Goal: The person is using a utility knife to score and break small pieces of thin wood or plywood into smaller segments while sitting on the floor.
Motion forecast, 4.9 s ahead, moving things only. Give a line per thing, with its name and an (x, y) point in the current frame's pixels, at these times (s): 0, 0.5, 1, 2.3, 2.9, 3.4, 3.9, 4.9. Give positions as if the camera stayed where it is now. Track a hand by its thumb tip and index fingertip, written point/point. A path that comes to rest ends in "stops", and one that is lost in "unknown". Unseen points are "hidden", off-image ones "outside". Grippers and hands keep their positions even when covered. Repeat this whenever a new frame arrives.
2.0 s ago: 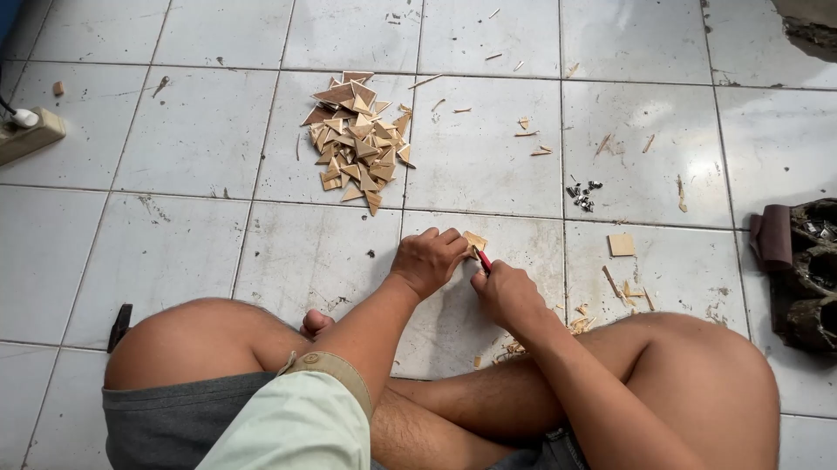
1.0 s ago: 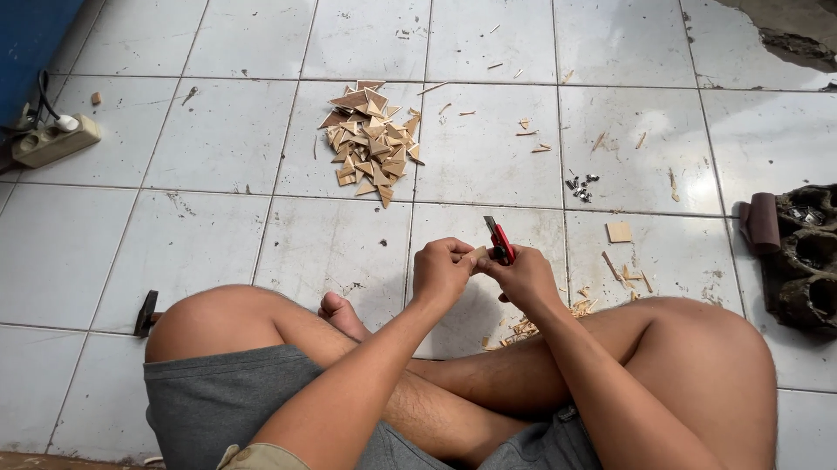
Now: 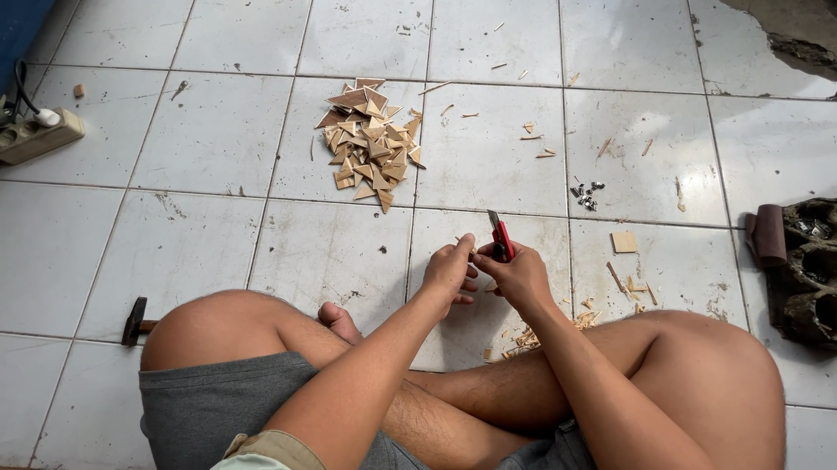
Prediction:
red utility knife: (502, 238) (475, 280) (467, 283) (504, 257) (477, 276) (476, 287) (474, 281) (512, 269)
small plywood piece, square cut to a triangle: (468, 251) (445, 256) (443, 262) (462, 266) (451, 270) (450, 266) (450, 271) (402, 189)
left hand: (471, 237)/(473, 262) (436, 250)/(445, 267) (436, 256)/(442, 267) (462, 259)/(456, 274) (446, 264)/(443, 277) (442, 261)/(445, 274) (442, 266)/(445, 280) (413, 230)/(401, 214)
right hand: (473, 259)/(481, 255) (473, 292)/(484, 291) (468, 289)/(479, 296) (486, 260)/(485, 280) (477, 281)/(483, 295) (472, 290)/(487, 303) (471, 291)/(488, 302) (496, 295)/(520, 273)

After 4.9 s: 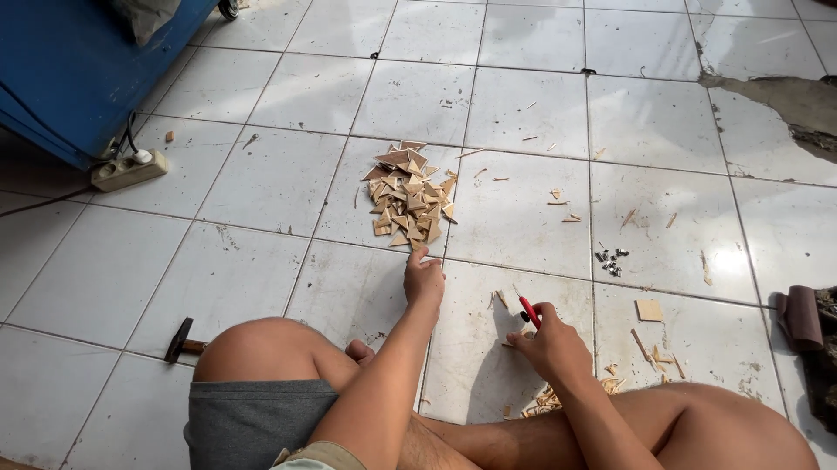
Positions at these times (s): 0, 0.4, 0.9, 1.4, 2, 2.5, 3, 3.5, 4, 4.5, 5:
red utility knife: (528, 311) (522, 310) (546, 302) (528, 298) (527, 290) (505, 301) (489, 319) (487, 318) (492, 317) (524, 303) (523, 309)
small plywood triangle: (504, 300) (504, 300) (504, 300) (495, 304) (485, 309) (472, 311) (462, 299) (463, 299) (468, 302) (496, 327) (484, 325)
left hand: (436, 267)/(425, 252) (498, 307)/(495, 273) (502, 345)/(504, 304) (502, 318)/(489, 330) (493, 288)/(493, 299) (465, 297)/(475, 305) (456, 294)/(466, 304) (458, 295)/(467, 304) (461, 299)/(467, 309) (491, 301)/(490, 324) (479, 304)/(478, 316)
right hand: (511, 334)/(535, 315) (509, 342)/(529, 315) (531, 320)/(553, 303) (519, 316)/(532, 304) (509, 306)/(516, 292) (494, 310)/(499, 306) (489, 325)/(497, 334) (487, 322)/(493, 335) (491, 322)/(499, 340) (499, 313)/(511, 330) (510, 326)/(508, 327)

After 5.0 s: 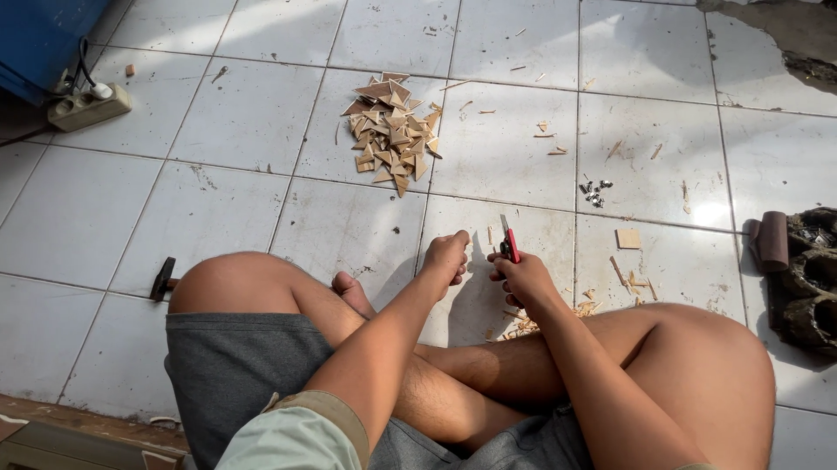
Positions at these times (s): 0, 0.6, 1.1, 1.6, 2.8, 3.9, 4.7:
red utility knife: (510, 244) (480, 260) (475, 260) (480, 252) (683, 223) (693, 241) (702, 225)
left hand: (466, 240)/(465, 250) (450, 237)/(452, 249) (448, 235)/(451, 248) (455, 240)/(453, 250) (572, 289)/(564, 254) (513, 287)/(485, 304) (520, 324)/(497, 335)
right hand: (496, 261)/(495, 263) (478, 260)/(486, 274) (474, 264)/(484, 275) (477, 253)/(485, 276) (731, 204)/(660, 204) (748, 216)/(684, 212) (755, 203)/(696, 199)

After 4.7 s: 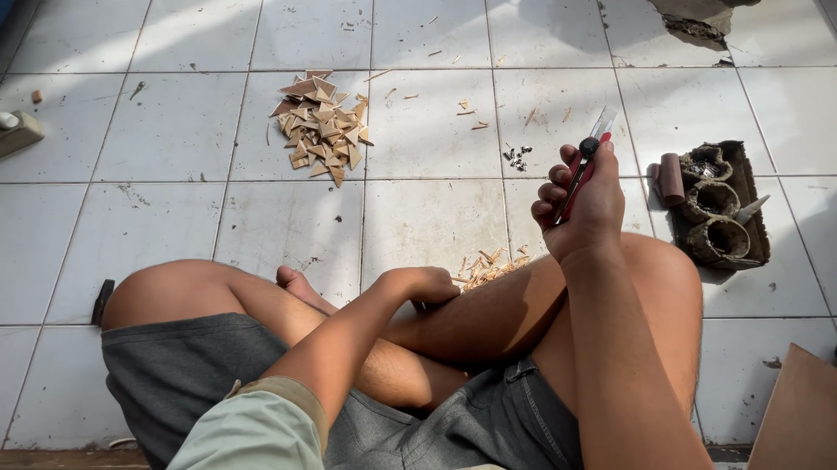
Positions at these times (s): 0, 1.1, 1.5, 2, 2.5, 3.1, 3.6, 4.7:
red utility knife: (579, 170) (584, 173) (589, 174) (635, 221) (610, 185) (424, 211) (427, 209) (418, 206)
small plywood piece, square cut to a triangle: (541, 195) (541, 195) (541, 195) (552, 198) (516, 236) (383, 206) (407, 208) (404, 199)
left hand: (462, 294)/(443, 309) (467, 229)/(476, 237) (486, 224)/(497, 236) (534, 218)/(540, 209) (514, 231)/(523, 216) (380, 201)/(379, 190) (401, 225)/(403, 204) (397, 207)/(401, 206)
right hand: (614, 144)/(571, 147) (618, 149)/(577, 151) (624, 148)/(583, 148) (669, 207)/(646, 193) (643, 168)/(603, 170) (416, 200)/(411, 221) (420, 221)/(431, 230) (414, 216)/(427, 230)

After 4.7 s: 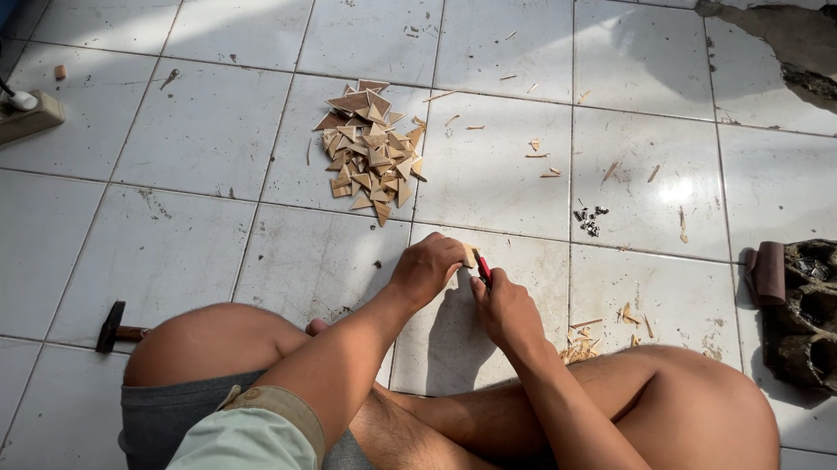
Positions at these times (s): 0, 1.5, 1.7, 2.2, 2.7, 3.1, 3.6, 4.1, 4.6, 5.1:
red utility knife: (483, 266) (472, 253) (473, 252) (471, 250) (484, 291) (500, 295) (492, 273) (478, 256) (493, 299) (531, 286)
small plywood piece, square cut to a triangle: (468, 256) (461, 243) (461, 243) (464, 251) (468, 259) (471, 275) (478, 266) (479, 249) (475, 268) (493, 310)
left hand: (457, 262)/(462, 262) (455, 257)/(454, 263) (455, 257)/(454, 263) (456, 253)/(453, 257) (457, 262)/(453, 268) (463, 262)/(466, 253) (460, 269)/(465, 270) (466, 262)/(459, 263) (463, 268)/(455, 270) (481, 282)/(487, 282)
right hand: (479, 280)/(488, 292) (468, 263)/(479, 278) (468, 263)/(479, 277) (469, 260)/(479, 275) (485, 306)/(494, 318) (494, 305)/(497, 320) (488, 286)/(495, 293) (479, 269)/(488, 280) (493, 314)/(506, 322) (502, 297)/(509, 296)

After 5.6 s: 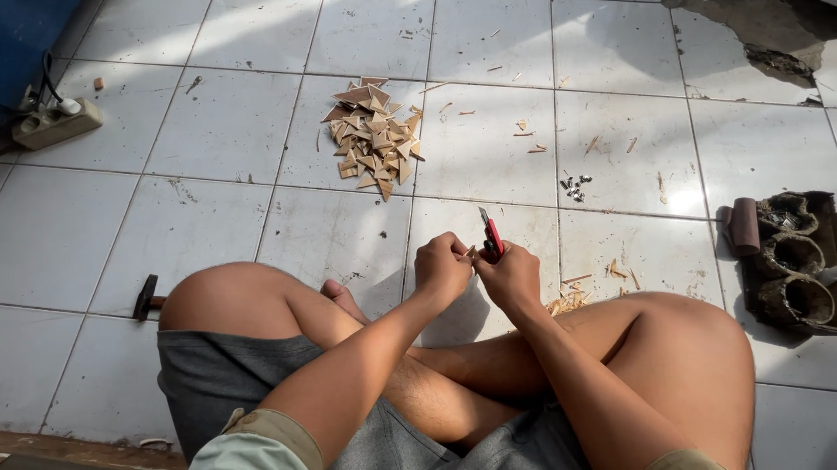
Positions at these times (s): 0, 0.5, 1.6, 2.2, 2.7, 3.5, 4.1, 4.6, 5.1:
red utility knife: (493, 236) (505, 236) (467, 271) (466, 272) (462, 269) (464, 270) (466, 272) (464, 274) (486, 271)
small plywood piece, square cut to a triangle: (471, 255) (462, 245) (446, 250) stops
left hand: (461, 263)/(463, 259) (460, 245)/(460, 240) (438, 250)/(446, 260) stops
right hand: (476, 258)/(482, 259) (483, 236)/(484, 252) (468, 279)/(479, 286) (466, 277)/(477, 288) (462, 277)/(476, 290) (464, 277)/(477, 293) (462, 275)/(475, 298) (464, 279)/(474, 299) (486, 257)/(476, 288)

